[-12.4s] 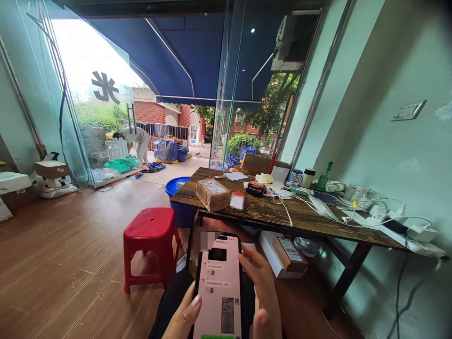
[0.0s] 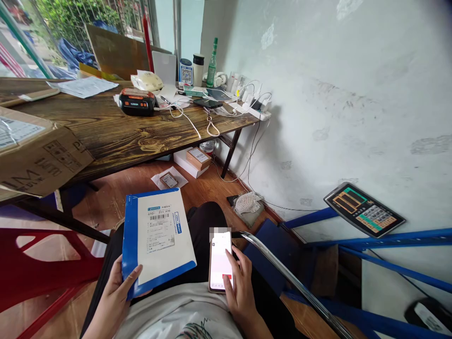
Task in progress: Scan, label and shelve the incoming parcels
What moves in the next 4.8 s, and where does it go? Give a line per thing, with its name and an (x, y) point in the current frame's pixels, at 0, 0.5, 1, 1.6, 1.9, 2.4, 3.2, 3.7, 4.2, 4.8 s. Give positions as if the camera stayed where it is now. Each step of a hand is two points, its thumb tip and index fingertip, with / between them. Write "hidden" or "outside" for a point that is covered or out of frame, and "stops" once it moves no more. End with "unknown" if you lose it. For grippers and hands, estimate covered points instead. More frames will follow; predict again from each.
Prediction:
left hand: (144, 264)/(134, 249) (147, 261)/(140, 247) stops
right hand: (226, 273)/(226, 251) (228, 256)/(229, 246) (235, 264)/(232, 247) (238, 274)/(229, 262) (233, 277)/(224, 263) (229, 283)/(221, 268) (228, 278)/(219, 262) (229, 285)/(220, 267) (237, 280)/(228, 263) (214, 266)/(229, 241)

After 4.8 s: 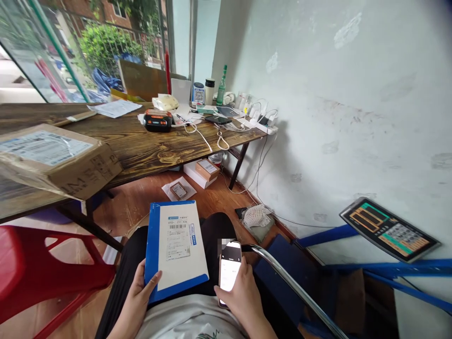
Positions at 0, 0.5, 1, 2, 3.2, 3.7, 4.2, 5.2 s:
smartphone in beige case: (229, 272) hidden hidden (195, 292) (197, 299) (209, 291) (215, 289) (226, 285)
blue and white envelope: (176, 247) (183, 235) (185, 229) (186, 229) (183, 233) stops
left hand: (159, 267)/(154, 254) (160, 260)/(156, 245) (167, 256)/(163, 240) (167, 257)/(162, 240) (164, 259)/(161, 243) (162, 261)/(157, 243) stops

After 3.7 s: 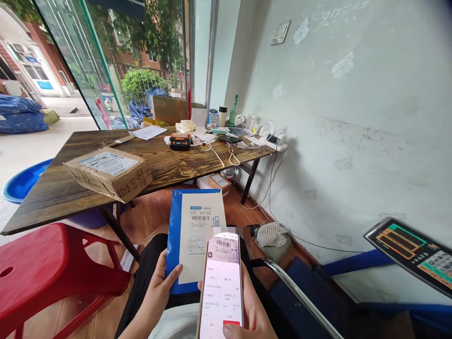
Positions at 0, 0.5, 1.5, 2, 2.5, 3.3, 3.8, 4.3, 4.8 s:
smartphone in beige case: (222, 287) (227, 286) (237, 282) (236, 282) (236, 283) (210, 277) stops

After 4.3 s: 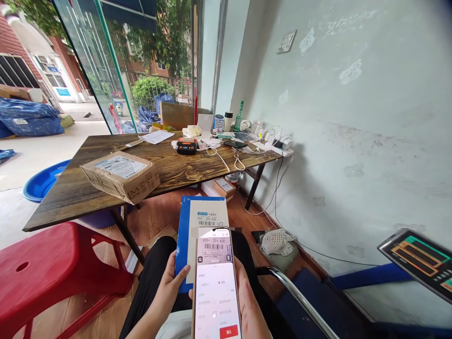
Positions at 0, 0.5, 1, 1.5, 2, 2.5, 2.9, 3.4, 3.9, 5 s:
smartphone in beige case: (217, 284) (217, 284) (216, 284) (217, 283) (216, 289) (223, 293) stops
blue and white envelope: (203, 239) (203, 239) (205, 239) (206, 240) (206, 250) (197, 244) stops
left hand: (187, 263)/(183, 250) (187, 262)/(183, 249) (187, 267)/(184, 252) (189, 269)/(186, 254) (194, 275)/(189, 253) (187, 265)/(180, 246) stops
right hand: (245, 271)/(222, 249) (246, 271)/(222, 249) (242, 269)/(222, 248) (239, 273)/(223, 252) (231, 262)/(213, 261) (228, 284)/(221, 261) (224, 307)/(223, 262) (224, 307)/(222, 263) (222, 307)/(222, 263) (226, 291)/(221, 264)

